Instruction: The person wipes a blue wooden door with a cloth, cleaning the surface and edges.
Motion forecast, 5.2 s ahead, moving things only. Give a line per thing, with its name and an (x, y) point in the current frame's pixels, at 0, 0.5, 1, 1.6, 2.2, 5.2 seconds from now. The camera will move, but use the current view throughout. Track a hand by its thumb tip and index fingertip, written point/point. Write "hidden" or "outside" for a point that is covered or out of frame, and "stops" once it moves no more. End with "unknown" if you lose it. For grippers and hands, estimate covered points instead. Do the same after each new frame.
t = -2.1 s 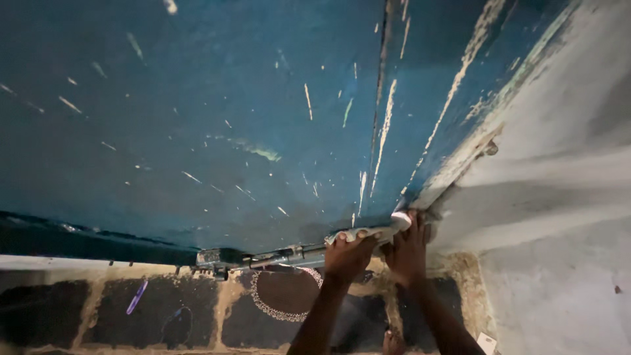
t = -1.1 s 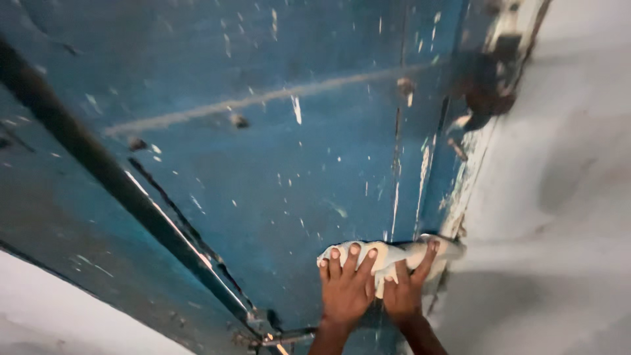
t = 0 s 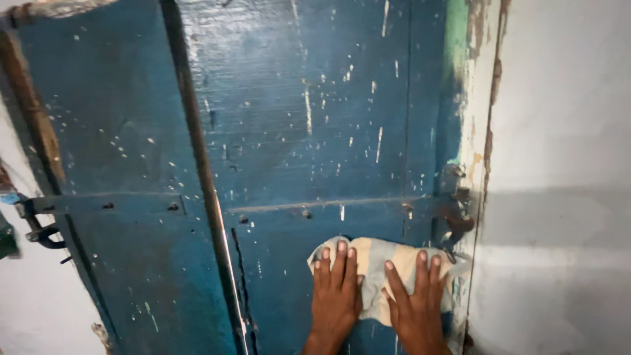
grey and cream striped cloth: (380, 276) (352, 275) (320, 177) (268, 25) outside hidden
left hand: (362, 279)/(351, 252) (321, 285)/(307, 260) (278, 184)/(268, 153) (225, 7)/outside outside unknown
right hand: (386, 292)/(388, 265) (346, 290)/(332, 267) (323, 186)/(299, 160) (273, 16)/outside outside unknown

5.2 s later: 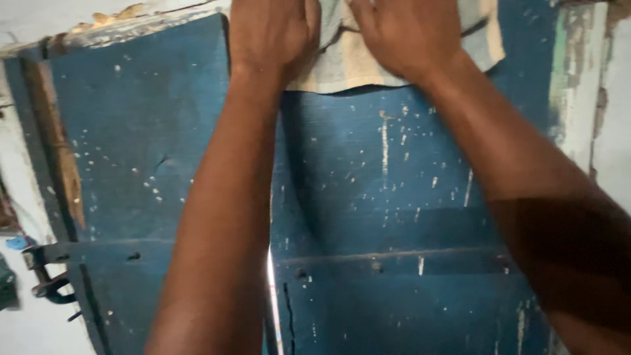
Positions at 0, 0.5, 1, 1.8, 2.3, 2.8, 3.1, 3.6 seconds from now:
grey and cream striped cloth: hidden hidden (556, 50) (543, 193) (565, 126) (556, 29) outside (371, 2)

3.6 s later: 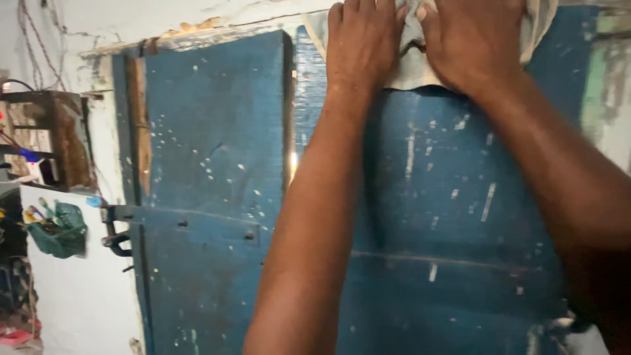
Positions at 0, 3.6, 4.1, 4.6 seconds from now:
grey and cream striped cloth: (419, 41) (220, 86) (207, 95) (207, 104)
right hand: (430, 18)/(434, 1) (208, 67)/(226, 64) (207, 87)/(196, 62) (201, 99)/(195, 72)

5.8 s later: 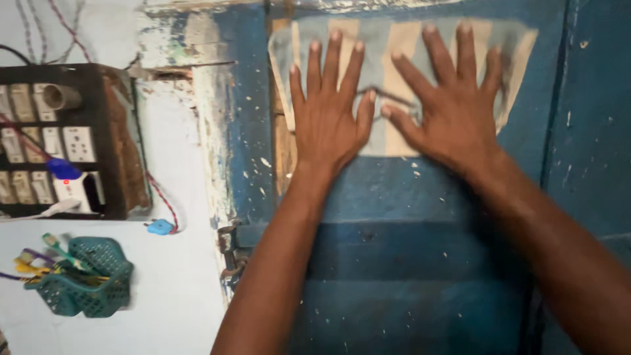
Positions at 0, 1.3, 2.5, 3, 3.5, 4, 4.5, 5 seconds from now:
grey and cream striped cloth: (394, 86) (565, 156) hidden hidden (554, 96) (518, 167) (449, 183) (332, 174)
left hand: (371, 94)/(358, 43) (556, 178)/(569, 119) unknown
right hand: (388, 112)/(398, 57) (561, 193)/(585, 148) unknown

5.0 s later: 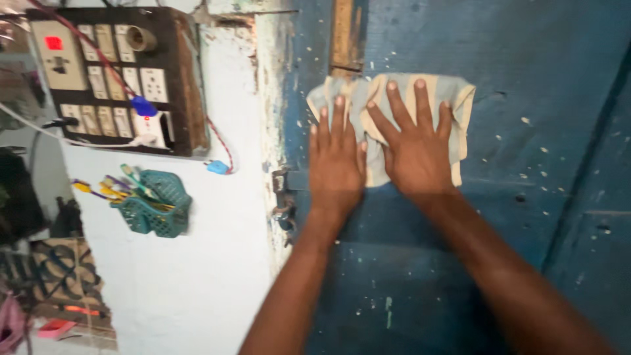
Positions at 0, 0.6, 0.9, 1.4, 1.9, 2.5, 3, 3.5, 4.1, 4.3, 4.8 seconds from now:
grey and cream striped cloth: (391, 126) (379, 194) (377, 243) (349, 277) (336, 252) (401, 255) (449, 270) (400, 265) (331, 279) (328, 286) (383, 276)
left hand: (364, 143)/(349, 113) (341, 215)/(340, 202) (335, 275)/(335, 260) (329, 312)/(303, 289) (330, 275)/(295, 262) (404, 279)/(365, 263) (485, 314)/(438, 292) (415, 307)/(368, 292) (343, 315)/(302, 301) (340, 320)/(299, 308) (386, 315)/(348, 292)
right hand: (383, 144)/(371, 105) (382, 210)/(353, 183) (377, 267)/(344, 239) (355, 310)/(322, 278) (338, 273)/(310, 244) (415, 276)/(393, 242) (480, 289)/(451, 272) (412, 296)/(391, 255) (328, 295)/(322, 274) (329, 307)/(309, 281) (388, 294)/(371, 263)

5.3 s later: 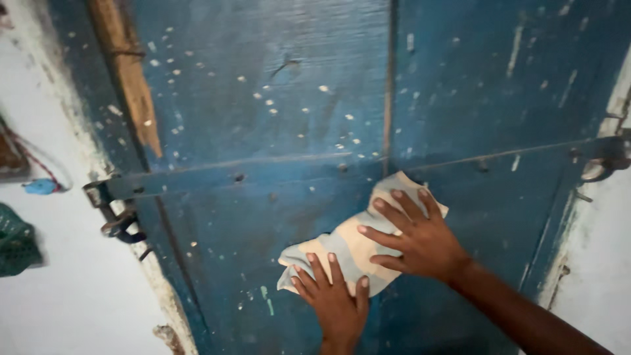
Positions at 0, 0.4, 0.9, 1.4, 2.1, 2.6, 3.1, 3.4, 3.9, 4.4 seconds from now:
grey and cream striped cloth: (359, 244) (450, 229) (480, 239) (464, 264) (448, 104) (440, 38) outside outside outside outside
left hand: (363, 278)/(330, 256) (443, 258)/(427, 228) (449, 264)/(459, 232) (451, 290)/(453, 268) (440, 116)/(417, 67) (431, 44)/outside outside outside outside outside
right hand: (374, 262)/(363, 228) (467, 243)/(468, 209) (481, 253)/(494, 224) (461, 269)/(469, 244) (437, 131)/(452, 81) (427, 72)/(444, 21) outside outside outside outside

